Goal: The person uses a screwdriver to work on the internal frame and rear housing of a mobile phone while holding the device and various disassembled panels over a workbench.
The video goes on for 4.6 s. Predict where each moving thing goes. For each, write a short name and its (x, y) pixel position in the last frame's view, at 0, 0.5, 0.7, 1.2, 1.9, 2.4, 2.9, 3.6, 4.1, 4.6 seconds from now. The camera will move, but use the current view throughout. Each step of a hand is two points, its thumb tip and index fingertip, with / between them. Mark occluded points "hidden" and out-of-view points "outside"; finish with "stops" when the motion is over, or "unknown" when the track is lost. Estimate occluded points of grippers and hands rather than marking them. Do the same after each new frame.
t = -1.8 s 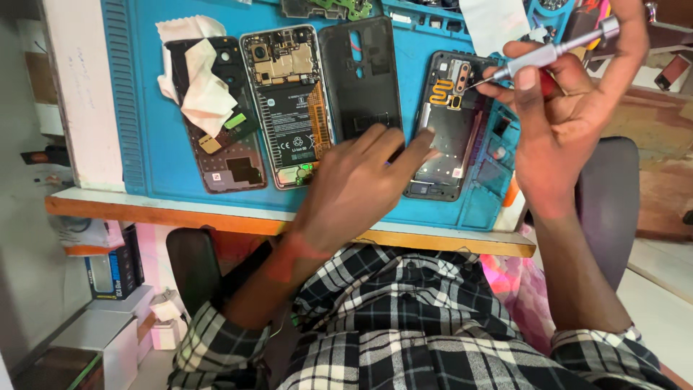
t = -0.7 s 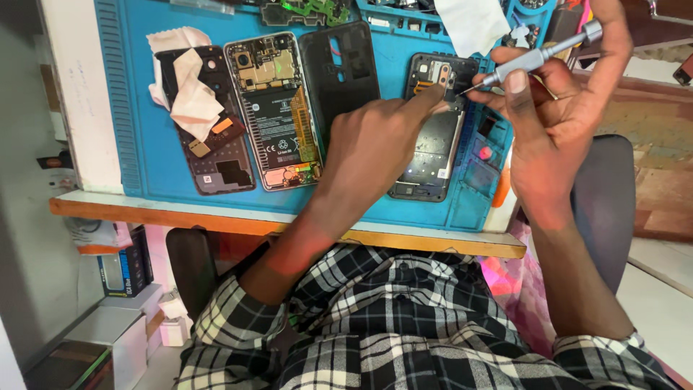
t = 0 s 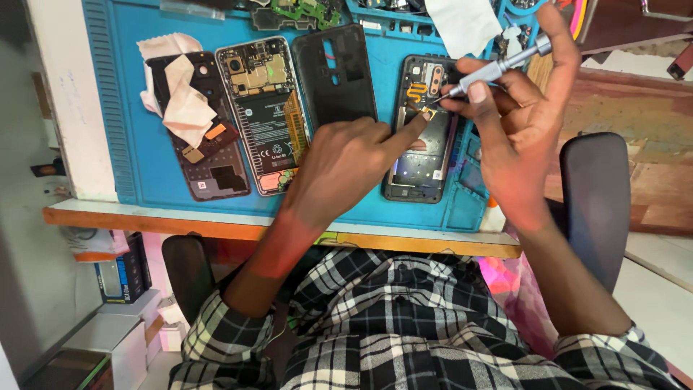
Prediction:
silver precision screwdriver: (493, 70) (485, 79) (475, 91) (461, 95) (478, 79) (481, 79) (477, 78) (459, 94) (443, 103) (453, 97)
left hand: (397, 147)/(418, 116) (393, 146)/(417, 116) (403, 141)/(414, 119) (410, 137)/(415, 113) (399, 143)/(407, 123) (416, 133)/(419, 115) (408, 115)/(417, 104) (371, 92)/(402, 87) (371, 102)/(404, 93) (361, 97)/(399, 86)
right hand: (475, 85)/(552, 26) (468, 90)/(544, 36) (463, 104)/(517, 53) (459, 106)/(492, 54) (475, 91)/(526, 32) (477, 90)/(526, 32) (469, 91)/(521, 34) (448, 107)/(486, 57) (444, 110)/(461, 76) (448, 107)/(463, 74)

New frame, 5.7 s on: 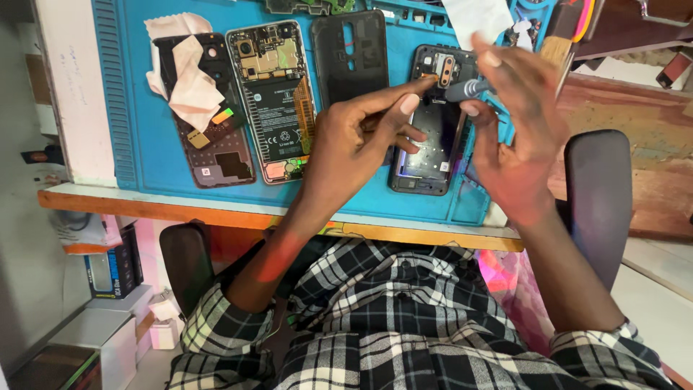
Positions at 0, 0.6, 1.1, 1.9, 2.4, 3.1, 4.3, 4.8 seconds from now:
silver precision screwdriver: (469, 89) (592, 39) (453, 102) (525, 39) (497, 6) (496, 6) (501, 13) (535, 22)
left hand: (412, 105)/(429, 79) (418, 104)/(435, 81) (362, 118)/(383, 96) (334, 67)/(344, 50) (339, 80)/(351, 65) (345, 84)/(353, 70) (350, 89)/(358, 72) (347, 90)/(358, 74)
right hand: (467, 97)/(488, 60) (561, 86)/(657, 37) (439, 119)/(491, 54) (516, 62)/outside (490, 19)/outside (485, 22)/outside (484, 24)/outside (533, 39)/outside

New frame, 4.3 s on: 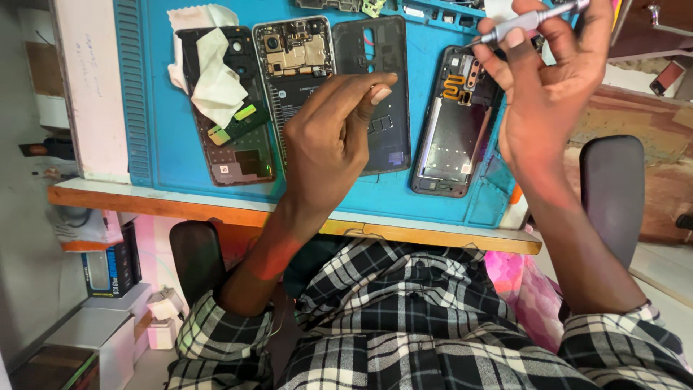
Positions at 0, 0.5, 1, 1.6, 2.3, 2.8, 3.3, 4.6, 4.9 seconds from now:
silver precision screwdriver: (527, 22) (558, 31) (553, 23) (523, 20) (526, 21) (528, 22) (486, 39) (492, 44) (475, 51)
left hand: (382, 90)/(391, 75) (380, 92)/(391, 76) (383, 89)/(392, 76) (384, 94)/(393, 78) (382, 94)/(390, 79) (383, 94)/(392, 78) (382, 94)/(390, 79) (367, 125)/(387, 110) (359, 115)/(379, 101)
right hand: (512, 32)/outside (557, 49)/outside (540, 33)/outside (510, 29)/outside (512, 40)/outside (510, 45)/outside (476, 60)/(513, 2) (460, 67)/(476, 33) (462, 59)/(486, 31)

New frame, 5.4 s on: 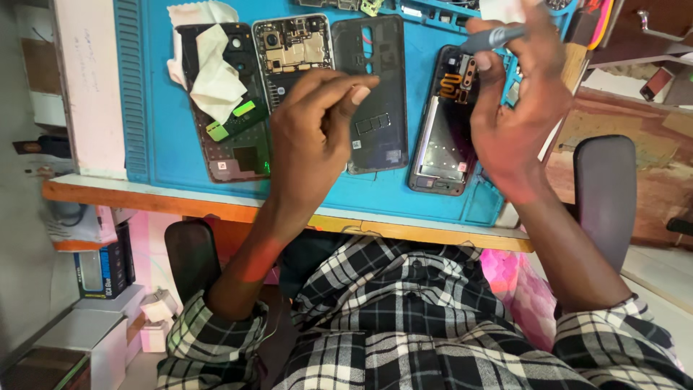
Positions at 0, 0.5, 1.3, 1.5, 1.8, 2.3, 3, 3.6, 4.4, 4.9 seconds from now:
silver precision screwdriver: (493, 38) (426, 66) (539, 47) (541, 37) (549, 38) (554, 37) (553, 36) (536, 54) (532, 49) (537, 53)
left hand: (364, 89)/(373, 78) (352, 77)/(362, 68) (359, 81)/(366, 69) (364, 90)/(372, 73) (389, 116)/(403, 90) (433, 108)/(451, 77) (429, 107)/(468, 71) (450, 96)/(464, 69) (450, 67)/(454, 46) (445, 101)/(454, 79)
right hand: (483, 51)/(536, 11) (414, 82)/(470, 15) (534, 55)/(580, 8) (537, 47)/(586, 6) (537, 41)/(596, 3) (543, 36)/(609, 1) (538, 51)/outside (525, 61)/(575, 10) (515, 67)/(567, 15) (527, 61)/(571, 19)

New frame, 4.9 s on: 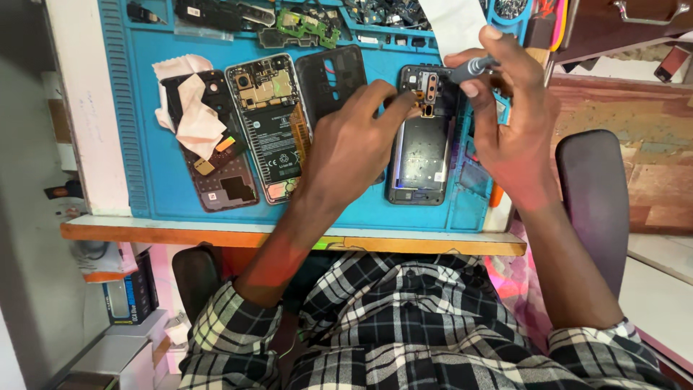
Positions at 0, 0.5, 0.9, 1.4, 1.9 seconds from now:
left hand: (403, 119)/(408, 97) (396, 131)/(399, 110) (398, 130)/(396, 112) (395, 129)/(412, 94) (395, 113)/(399, 90)
right hand: (469, 75)/(491, 37) (471, 74)/(504, 31) (464, 76)/(502, 32) (453, 82)/(476, 42) (484, 73)/(492, 37)

